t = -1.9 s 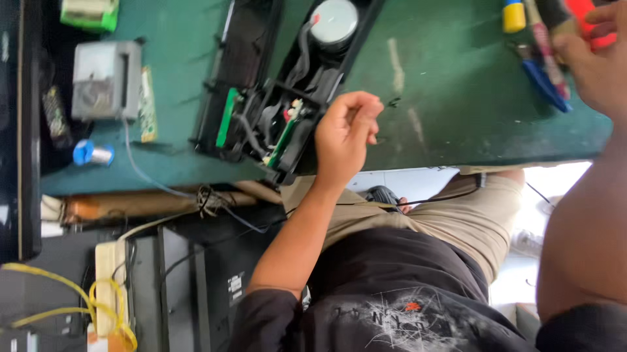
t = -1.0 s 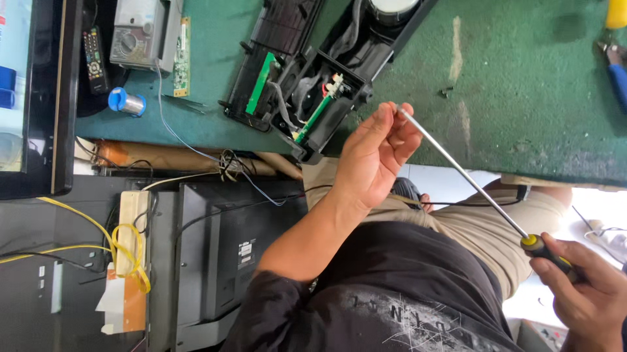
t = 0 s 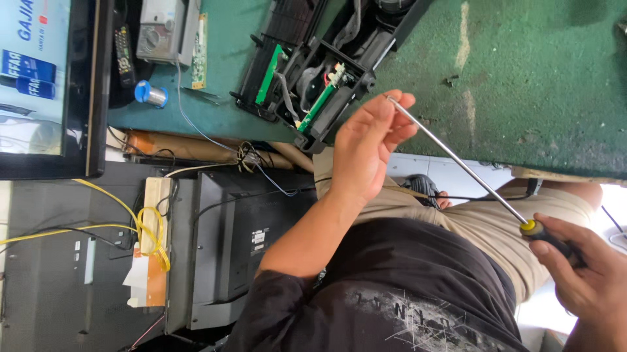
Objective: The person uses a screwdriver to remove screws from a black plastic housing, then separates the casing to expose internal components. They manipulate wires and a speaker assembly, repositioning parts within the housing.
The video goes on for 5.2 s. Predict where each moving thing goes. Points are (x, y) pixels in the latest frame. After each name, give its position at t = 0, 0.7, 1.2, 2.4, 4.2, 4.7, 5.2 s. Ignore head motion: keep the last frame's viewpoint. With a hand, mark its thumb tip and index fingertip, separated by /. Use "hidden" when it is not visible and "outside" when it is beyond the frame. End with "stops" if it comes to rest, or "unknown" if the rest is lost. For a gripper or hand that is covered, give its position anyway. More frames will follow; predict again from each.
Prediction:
long screwdriver with black and yellow handle: (527, 226) (527, 219) (531, 216) (535, 201) (548, 157) (556, 105) (527, 55)
black plastic soundbar housing with speaker: (353, 54) (347, 65) (350, 49) (335, 39) (321, 54) (334, 51) (323, 59)
small black screw: (387, 97) (391, 68) (394, 58) (343, 56) (334, 71) (340, 76) (330, 78)
left hand: (388, 108)/(401, 98) (330, 125)/(317, 115) (330, 125)/(318, 114) (292, 95)/(283, 103) (284, 96)/(292, 107) stops
right hand: (536, 243)/(544, 218) (530, 253)/(549, 219) (537, 255)/(558, 222) (556, 255)/(582, 219) (593, 211)/(610, 173) (615, 121)/(584, 102) (572, 167)/(522, 88)

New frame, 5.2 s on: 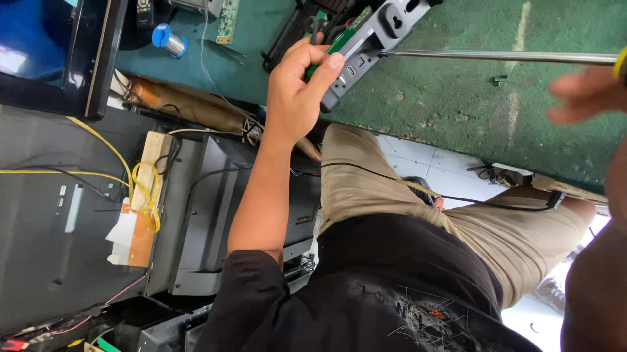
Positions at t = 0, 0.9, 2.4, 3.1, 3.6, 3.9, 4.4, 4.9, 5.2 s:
long screwdriver with black and yellow handle: (598, 61) (582, 72) (586, 80) (589, 84) (580, 78) (586, 111) (596, 81) (613, 72) (598, 87)
black plastic soundbar housing with speaker: (387, 27) (388, 18) outside outside outside outside outside outside outside
small black screw: (380, 53) (362, 49) hidden hidden hidden hidden hidden hidden hidden
left hand: (335, 61)/(338, 72) (334, 56)/(333, 74) (333, 47)/(334, 66) (333, 48)/(335, 69) (334, 44)/(332, 70) (335, 49)/(337, 67) stops
right hand: (617, 180)/(582, 94) (558, 69)/(544, 39) (515, 69)/(551, 56) (524, 73)/(536, 54) (521, 60)/(546, 71) (602, 135)/outside (618, 118)/outside outside (609, 135)/outside

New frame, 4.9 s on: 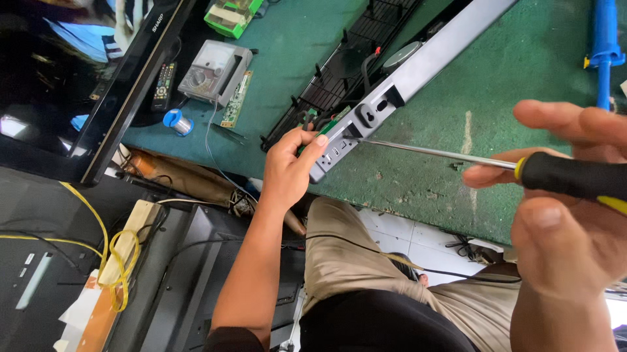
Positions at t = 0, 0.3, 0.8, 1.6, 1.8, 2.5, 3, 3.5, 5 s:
long screwdriver with black and yellow handle: (518, 169) (512, 178) (506, 181) (500, 192) (500, 192) (507, 195) (511, 187) (538, 211) outside
black plastic soundbar housing with speaker: (423, 68) (423, 69) (420, 67) (424, 65) (425, 65) (429, 63) (427, 63) (426, 63) (417, 94)
left hand: (322, 140)/(322, 151) (321, 141)/(323, 153) (322, 142)/(321, 153) (322, 142)/(323, 152) (323, 141)/(322, 153) (326, 142)/(325, 151) (324, 141)/(327, 150) (324, 143)/(326, 151) (445, 164)/(454, 158)
right hand: (551, 207)/(593, 120) (527, 212)/(571, 149) (521, 200)/(544, 168) (497, 212)/(535, 188) (496, 216)/(535, 186) (508, 215)/(551, 186) (513, 211)/(549, 176) (543, 230)/(588, 211) outside

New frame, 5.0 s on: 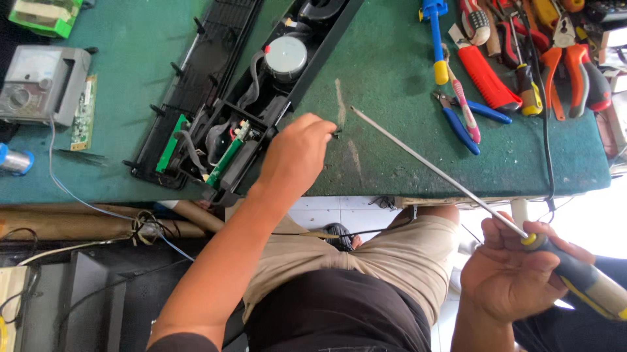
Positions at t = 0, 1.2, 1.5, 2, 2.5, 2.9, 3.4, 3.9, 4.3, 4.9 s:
long screwdriver with black and yellow handle: (528, 239) (505, 221) (518, 228) (494, 227) (459, 209) (468, 208) (452, 220) (422, 233) (399, 225) (391, 221)
black plastic soundbar housing with speaker: (282, 78) (282, 78) (282, 78) (282, 78) (282, 78) (282, 78) (271, 83) (266, 86) (262, 83) (261, 82)
small black screw: (336, 134) (320, 133) (311, 138) (296, 146) (282, 154) (299, 146) (272, 168) (242, 181) (219, 170) (216, 169)
left hand: (324, 137)/(331, 130) (311, 135)/(317, 133) (310, 161)/(315, 160) (299, 170)/(304, 169) (291, 168)/(295, 158) (233, 195)/(216, 189) (233, 182)/(214, 175) (211, 166)/(208, 160) (200, 160)/(202, 158) (201, 160)/(203, 158)
right hand: (551, 258)/(563, 245) (529, 233)/(526, 216) (539, 245)/(546, 223) (470, 223)/(483, 219) (444, 201)/(448, 201) (453, 198)/(456, 200) (433, 213)/(444, 211) (394, 229)/(403, 225) (365, 216)/(380, 218) (357, 212)/(372, 216)

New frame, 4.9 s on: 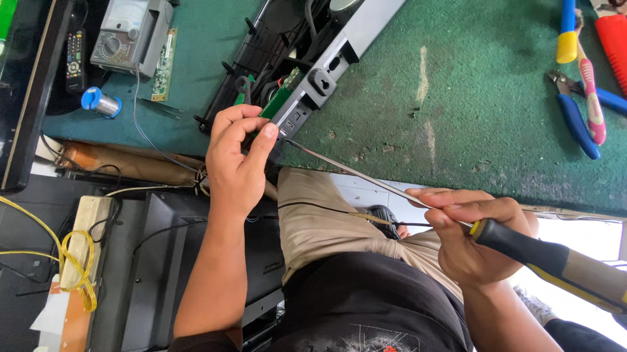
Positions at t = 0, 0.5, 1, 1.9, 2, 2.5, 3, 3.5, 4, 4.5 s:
long screwdriver with black and yellow handle: (475, 228) (467, 230) (454, 220) (444, 222) (444, 225) (448, 220) (443, 229) (438, 229) (437, 237) outside
black plastic soundbar housing with speaker: (338, 47) (342, 42) (352, 27) (352, 15) (352, 16) (352, 14) (355, 9) (354, 14) (353, 14) (344, 32)
left hand: (270, 128)/(271, 126) (269, 127)/(269, 126) (264, 127)/(267, 127) (261, 127)/(264, 128) (261, 127)/(264, 128) (261, 125)/(263, 127) (260, 125)/(265, 127) (261, 126)/(263, 125) (261, 127)/(263, 126) (280, 145)/(275, 138)
right hand: (433, 209)/(452, 217) (414, 213)/(445, 215) (398, 211)/(425, 209) (389, 233)/(424, 196) (401, 209)/(402, 204) (399, 206)/(427, 203) (401, 212)/(397, 200) (458, 258)/(475, 216) (440, 270)/(465, 233) outside

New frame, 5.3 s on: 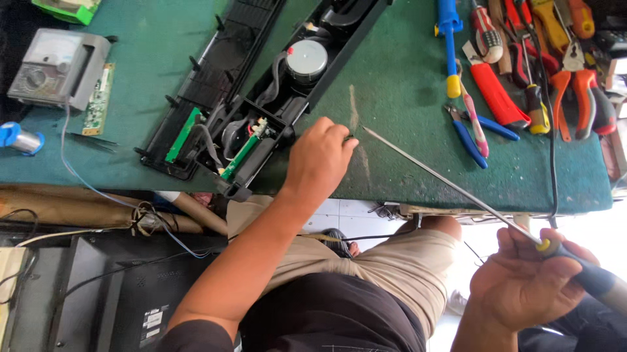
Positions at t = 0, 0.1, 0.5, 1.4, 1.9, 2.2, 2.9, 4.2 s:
long screwdriver with black and yellow handle: (543, 244) (543, 245) (528, 230) (503, 225) (483, 214) (487, 213) (469, 229) (394, 228)
black plastic soundbar housing with speaker: (302, 76) (302, 76) (302, 76) (302, 76) (302, 76) (302, 76) (292, 77) (291, 55)
small black screw: (349, 138) hidden hidden hidden (305, 140) (316, 140) (284, 165) (214, 159)
left hand: (353, 141)/(343, 140) (350, 139)/(340, 146) (320, 138)/(325, 136) (314, 145)/(319, 147) (312, 152)/(317, 142) (295, 211)/(287, 201) (239, 184)/(222, 177) (200, 154)/(205, 153)
right hand: (572, 264)/(568, 248) (572, 264)/(568, 250) (559, 246)/(549, 227) (520, 239)/(531, 223) (456, 201)/(465, 200) (461, 201)/(469, 200) (438, 217)/(453, 216) (346, 209)/(363, 213)

